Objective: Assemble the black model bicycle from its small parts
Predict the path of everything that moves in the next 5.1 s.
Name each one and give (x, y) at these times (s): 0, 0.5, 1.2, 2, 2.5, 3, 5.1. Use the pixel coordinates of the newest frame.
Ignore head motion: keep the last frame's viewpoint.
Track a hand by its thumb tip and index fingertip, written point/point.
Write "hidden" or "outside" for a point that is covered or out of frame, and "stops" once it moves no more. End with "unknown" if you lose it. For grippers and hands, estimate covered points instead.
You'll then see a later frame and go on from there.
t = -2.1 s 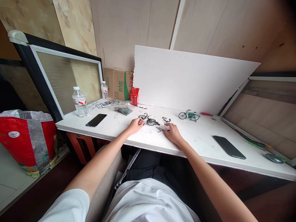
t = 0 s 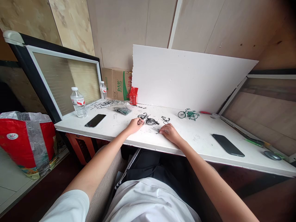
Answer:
small metal screwdriver: (158, 130) (163, 130) (174, 129) stops
left hand: (143, 124)/(143, 122) (144, 123)/(144, 122) (153, 121)/(153, 122) (156, 126)/(155, 125) (156, 128)/(154, 125) stops
right hand: (160, 131)/(159, 133) (162, 129)/(160, 130) (159, 125)/(158, 127) (156, 127)/(157, 129) (155, 129)/(156, 130) (155, 129)/(155, 131) (214, 133)/(225, 137)

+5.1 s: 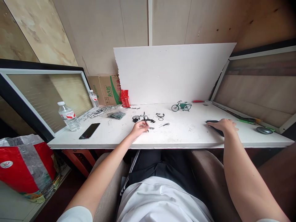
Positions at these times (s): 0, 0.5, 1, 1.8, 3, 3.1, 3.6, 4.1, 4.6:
right hand: (208, 120)/(219, 121) (208, 122)/(220, 122) (205, 120)/(216, 120) (161, 124)/(162, 126) (161, 122)/(160, 124) (161, 122)/(160, 124) (154, 125)/(154, 127) (155, 126)/(154, 127) (151, 124)/(153, 128)

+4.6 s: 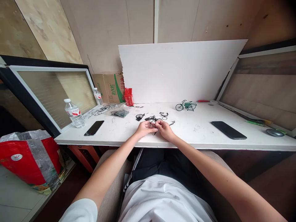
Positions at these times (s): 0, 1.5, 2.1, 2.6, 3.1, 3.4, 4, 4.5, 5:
small metal screwdriver: (172, 124) (172, 124) (172, 124) (172, 124) (172, 124) (172, 124) (171, 125) (170, 125) (165, 116)
right hand: (156, 123)/(157, 127) (154, 124)/(155, 128) (155, 124)/(156, 128) (155, 123)/(155, 126) (154, 124)/(155, 127) (154, 125)/(154, 127) (158, 122)/(156, 124) (172, 124)/(169, 126) (165, 117)/(165, 118)

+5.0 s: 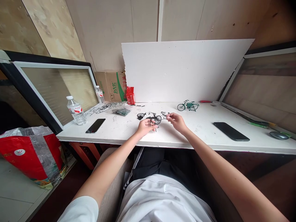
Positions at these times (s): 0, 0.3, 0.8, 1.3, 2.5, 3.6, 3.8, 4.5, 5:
small metal screwdriver: (166, 115) (161, 121) (159, 122) stops
right hand: (167, 116)/(167, 117) (163, 120)/(162, 119) (161, 121)/(161, 123) (161, 121)/(161, 123) (161, 121)/(161, 123) (162, 119)/(164, 125) stops

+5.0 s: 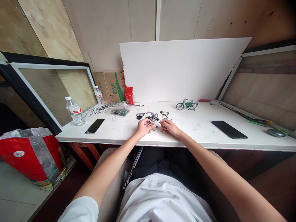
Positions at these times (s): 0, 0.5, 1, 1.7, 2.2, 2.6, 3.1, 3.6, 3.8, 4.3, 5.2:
right hand: (160, 120)/(164, 126) (161, 119)/(164, 127) (161, 119)/(165, 127) (160, 120)/(165, 128) (160, 122)/(161, 125) (159, 122)/(161, 125) (159, 122)/(160, 123) (158, 124)/(160, 126) (158, 124)/(159, 126) (158, 124)/(158, 125) (159, 123)/(162, 130)

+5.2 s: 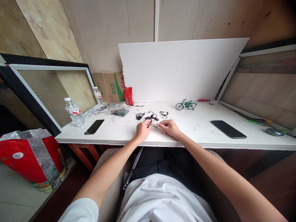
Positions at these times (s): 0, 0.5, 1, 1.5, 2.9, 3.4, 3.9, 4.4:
small metal screwdriver: (156, 125) (156, 125) (156, 125) (157, 125) (157, 126) (164, 118) (157, 126) (157, 128)
right hand: (158, 124)/(161, 130) (157, 125)/(159, 125) (158, 122)/(159, 128) (158, 125)/(158, 125) (159, 122)/(161, 131) (163, 118)/(164, 124) (157, 127)/(155, 124) (157, 129)/(156, 128)

